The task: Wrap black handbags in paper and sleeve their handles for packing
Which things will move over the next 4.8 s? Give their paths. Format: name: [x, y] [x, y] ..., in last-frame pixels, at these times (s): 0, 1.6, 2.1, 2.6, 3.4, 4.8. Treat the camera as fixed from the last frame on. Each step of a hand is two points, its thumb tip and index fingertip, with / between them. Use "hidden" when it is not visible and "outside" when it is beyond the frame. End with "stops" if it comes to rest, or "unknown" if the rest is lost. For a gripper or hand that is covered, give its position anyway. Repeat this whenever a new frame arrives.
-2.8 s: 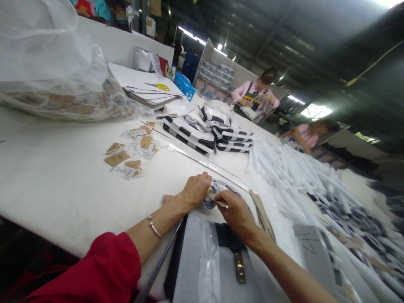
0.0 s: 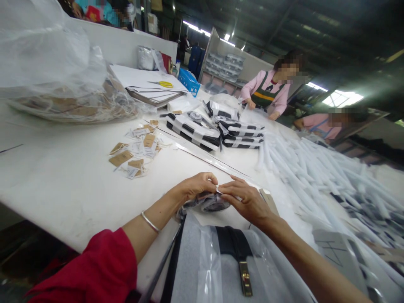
piece of clear tape: hidden hidden outside [334, 269] [230, 189] [219, 194]
left hand: [220, 191]/[216, 184] [228, 190]/[217, 182] [222, 188]/[214, 179] unknown
right hand: [221, 197]/[216, 194] outside/[400, 286] outside unknown

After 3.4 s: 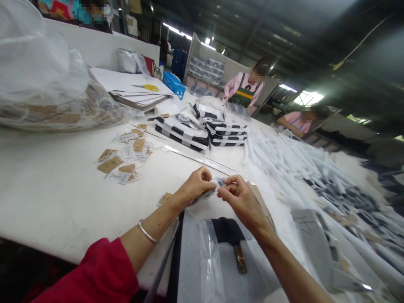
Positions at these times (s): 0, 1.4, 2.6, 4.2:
paper-wrapped black handbag with coiled strap: [221, 255] [221, 255] [221, 255] [223, 182]
piece of clear tape: [220, 183] [211, 189] hidden hidden
left hand: [215, 186]/[210, 180] [213, 182]/[208, 181] [190, 165]/[186, 163] [184, 165]/[185, 146]
right hand: [218, 188]/[226, 184] [214, 189]/[222, 192] [289, 238]/[281, 228] [264, 182]/[254, 171]

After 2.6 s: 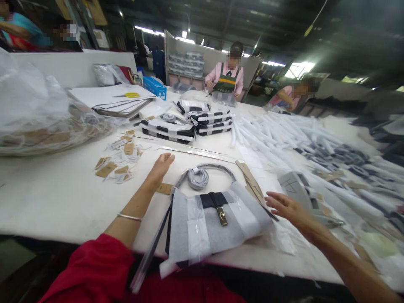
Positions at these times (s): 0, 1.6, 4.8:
paper-wrapped black handbag with coiled strap: [213, 221] [196, 160] [194, 88]
left hand: [175, 156]/[172, 155] [153, 151]/[157, 138] [198, 147]/[197, 141]
right hand: [267, 197]/[265, 193] [234, 155]/[231, 149] [197, 140]/[194, 136]

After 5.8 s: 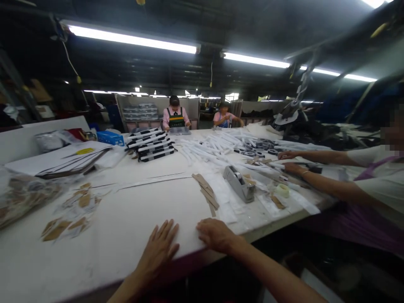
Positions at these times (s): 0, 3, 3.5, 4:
black handbag with sleeved handle: hidden [251, 119] [251, 119] [194, 170]

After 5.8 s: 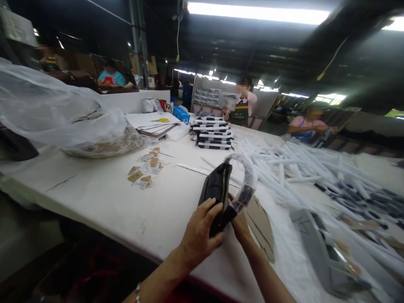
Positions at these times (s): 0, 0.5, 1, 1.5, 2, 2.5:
black handbag with sleeved handle: [216, 194] [249, 210] [252, 206] [259, 209] [245, 205] [238, 203]
white tissue paper strip: hidden hidden hidden [289, 253] [287, 252] [273, 241]
left hand: [218, 233]/[221, 207] [212, 242]/[203, 235] [212, 237]/[205, 231] [216, 247]/[211, 250] [213, 246]/[211, 249] [210, 248]/[209, 250]
right hand: [225, 204]/[219, 199] [252, 257]/[246, 253] [266, 255]/[260, 249] [296, 225]/[291, 218] [279, 227]/[279, 218] [278, 233]/[275, 232]

